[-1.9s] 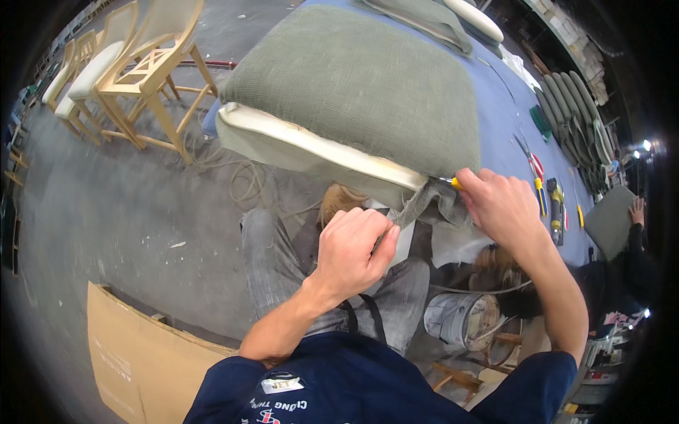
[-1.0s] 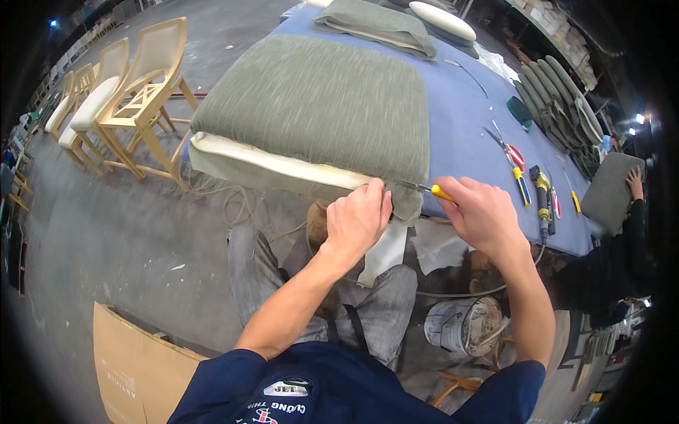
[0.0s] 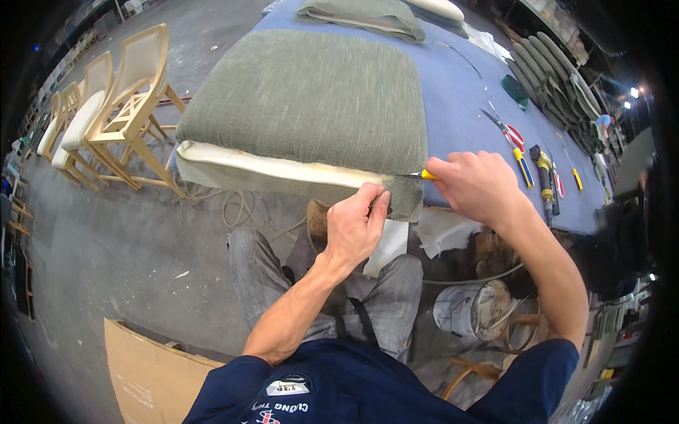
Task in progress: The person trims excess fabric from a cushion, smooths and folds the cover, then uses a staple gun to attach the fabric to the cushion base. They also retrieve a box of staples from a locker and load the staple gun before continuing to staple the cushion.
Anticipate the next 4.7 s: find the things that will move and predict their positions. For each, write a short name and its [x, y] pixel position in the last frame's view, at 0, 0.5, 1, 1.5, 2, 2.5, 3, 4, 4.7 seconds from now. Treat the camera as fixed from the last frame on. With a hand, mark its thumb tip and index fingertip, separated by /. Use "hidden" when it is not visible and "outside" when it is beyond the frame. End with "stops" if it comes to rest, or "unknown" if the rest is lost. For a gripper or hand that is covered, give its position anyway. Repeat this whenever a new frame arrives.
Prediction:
yellow utility knife: [430, 175] [440, 177] [441, 181] [440, 185] [463, 197] [378, 185] [475, 118] [487, 158] [487, 158]
green fabric scrap: [400, 196] [398, 197] [390, 198] [388, 198] [344, 233] [342, 224] [311, 277] [416, 265] [546, 343]
left hand: [387, 195]/[381, 193] [382, 200]/[378, 196] [366, 194]/[373, 196] [362, 188]/[370, 191] [335, 199]/[337, 195] [335, 197]/[343, 189] [312, 257]/[317, 251] [411, 297]/[421, 275] [334, 307]/[340, 297]
right hand: [442, 183]/[443, 175] [451, 184]/[452, 178] [453, 190]/[454, 184] [454, 194]/[453, 192] [461, 204]/[463, 192] [384, 197]/[394, 191] [473, 125]/[474, 121] [418, 269]/[392, 263] [546, 332]/[555, 329]

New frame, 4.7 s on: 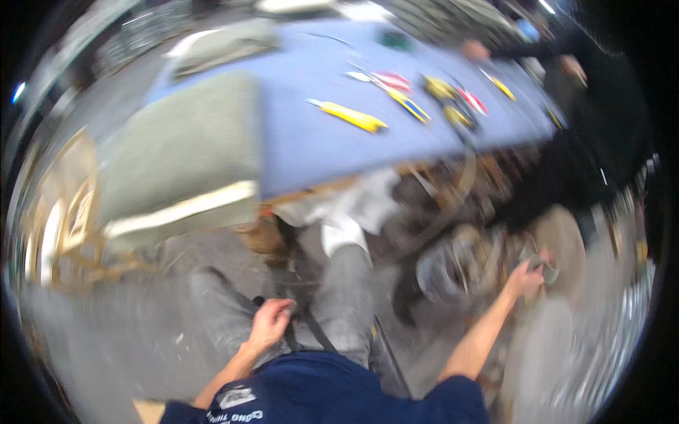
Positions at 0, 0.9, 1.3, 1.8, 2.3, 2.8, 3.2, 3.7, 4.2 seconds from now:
green fabric seat cushion: [182, 157] [182, 157] [182, 157] [182, 157] [182, 157] [185, 143] [213, 75] [370, 4] outside
left hand: [286, 312]/[289, 301] [159, 261]/[164, 256] [138, 271]/[143, 269] [83, 171]/[85, 171] [116, 172]/[127, 183] [121, 186]/[134, 201] [120, 152]/[139, 168] [245, 51]/[256, 69] outside
right hand: [535, 257]/[545, 249] [435, 326]/[442, 331] [451, 298]/[454, 301] [492, 259]/[499, 256] [263, 149]/[277, 145] [246, 121]/[267, 139] [286, 44]/[304, 49] [449, 13]/[448, 17] [582, 26]/[579, 20]

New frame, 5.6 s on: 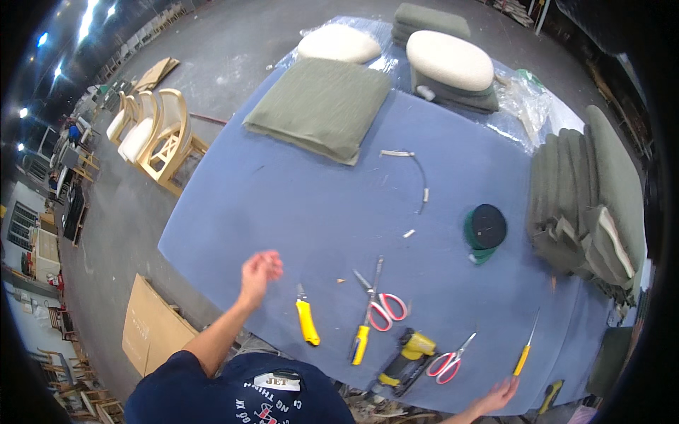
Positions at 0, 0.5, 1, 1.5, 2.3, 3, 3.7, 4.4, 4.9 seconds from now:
yellow utility knife: [307, 319] [311, 314] [395, 300] [419, 263] [413, 267] stops
green fabric seat cushion: [320, 106] [320, 106] [320, 106] [336, 105] [317, 136] [287, 231] [293, 223] [163, 228] [204, 231]
left hand: [275, 253]/[284, 252] [223, 169]/[229, 171] [252, 103]/[255, 103] [278, 94]/[278, 96] [268, 146]/[259, 154] [176, 217]/[184, 222] [135, 177]/[152, 173] [136, 181]/[148, 177] [144, 128]/[159, 125]
right hand: [505, 391]/[516, 389] [304, 332]/[327, 316] [385, 308]/[400, 303] [412, 281]/[428, 273] [310, 191]/[306, 190] [330, 203]/[333, 209] [366, 297]/[373, 277] [176, 292]/[191, 257] [147, 316]/[174, 282]

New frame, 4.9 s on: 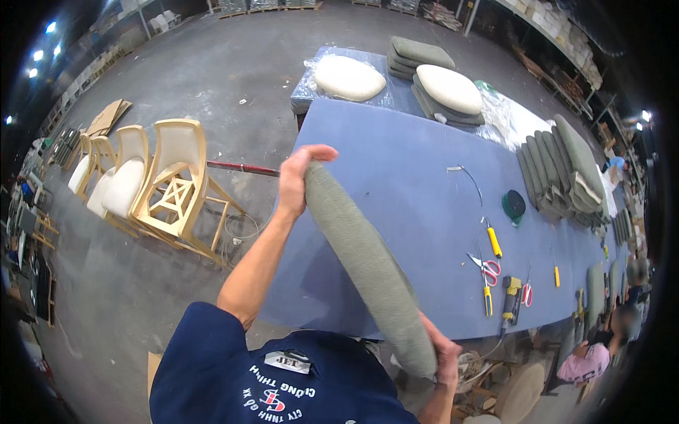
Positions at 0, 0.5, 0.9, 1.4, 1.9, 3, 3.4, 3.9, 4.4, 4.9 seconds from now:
green fabric seat cushion: [369, 270] [349, 281] [342, 284] [328, 287] [346, 223] [292, 206] [331, 196] [411, 215] [419, 210] [383, 240]
left hand: [290, 154]/[317, 151] [269, 172]/[288, 155] [264, 180]/[288, 169] [299, 191]/[301, 173] [241, 150]/[247, 142] [153, 218]/[184, 197] [183, 244]/[220, 202] [390, 191]/[401, 192] [420, 226]/[401, 192] [376, 185]/[376, 184]
right hand: [466, 344]/[426, 316] [333, 232]/[315, 194] [388, 265]/[387, 262] [422, 332]/[415, 319] [397, 259]/[427, 226] [395, 200]/[386, 185] [451, 163]/[429, 149] [448, 209]/[424, 192] [460, 206]/[440, 182] [417, 182]/[388, 187]

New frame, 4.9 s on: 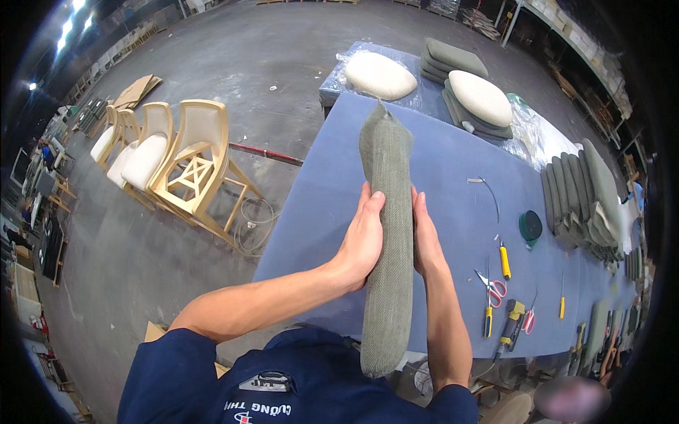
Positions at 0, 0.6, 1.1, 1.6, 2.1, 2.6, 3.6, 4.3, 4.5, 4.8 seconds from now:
green fabric seat cushion: [388, 244] [466, 260] [464, 255] [444, 243] [460, 254] [439, 247] [457, 253] [391, 258] [403, 260] [426, 261]
left hand: [378, 190]/[382, 188] [479, 219]/[455, 196] [467, 135]/[469, 150] [454, 127]/[456, 145] [466, 140]/[463, 141] [462, 130]/[435, 123] [471, 142]/[463, 143] [369, 219]/[384, 204] [389, 226]/[405, 196] [402, 268]/[425, 203]
right hand: [424, 191]/[396, 192] [490, 229]/[498, 205] [514, 224]/[499, 207] [487, 139]/[463, 140] [479, 138]/[476, 128] [490, 134]/[467, 126] [423, 333]/[465, 328] [463, 217]/[452, 200] [460, 245]/[453, 219] [478, 250]/[472, 209]

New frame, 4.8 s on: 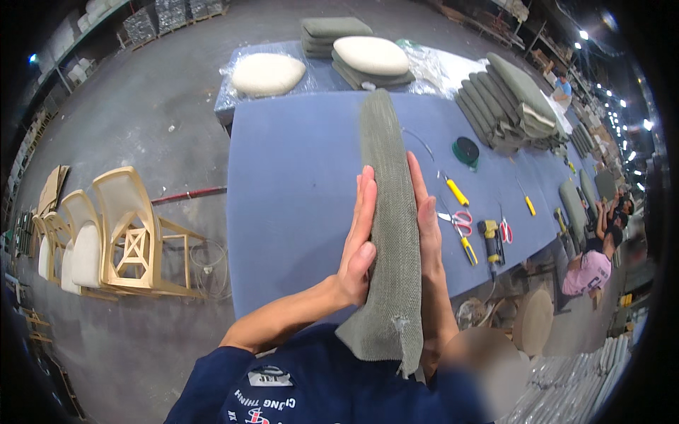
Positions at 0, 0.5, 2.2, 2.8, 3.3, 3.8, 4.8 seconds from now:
green fabric seat cushion: [390, 233] [378, 241] [414, 256] [392, 250] [387, 237] [367, 235] [360, 243]
left hand: [370, 251]/[363, 178] [358, 259]/[354, 187] [416, 389]/[458, 299] [375, 308]/[385, 221] [309, 149]/[320, 123] [358, 128]/[368, 100] [338, 258]/[363, 181]
right hand: [436, 201]/[411, 163] [468, 198]/[434, 158] [458, 299]/[429, 230] [487, 294]/[475, 235] [547, 210]/[517, 139] [383, 123]/[388, 104] [403, 211]/[392, 178]

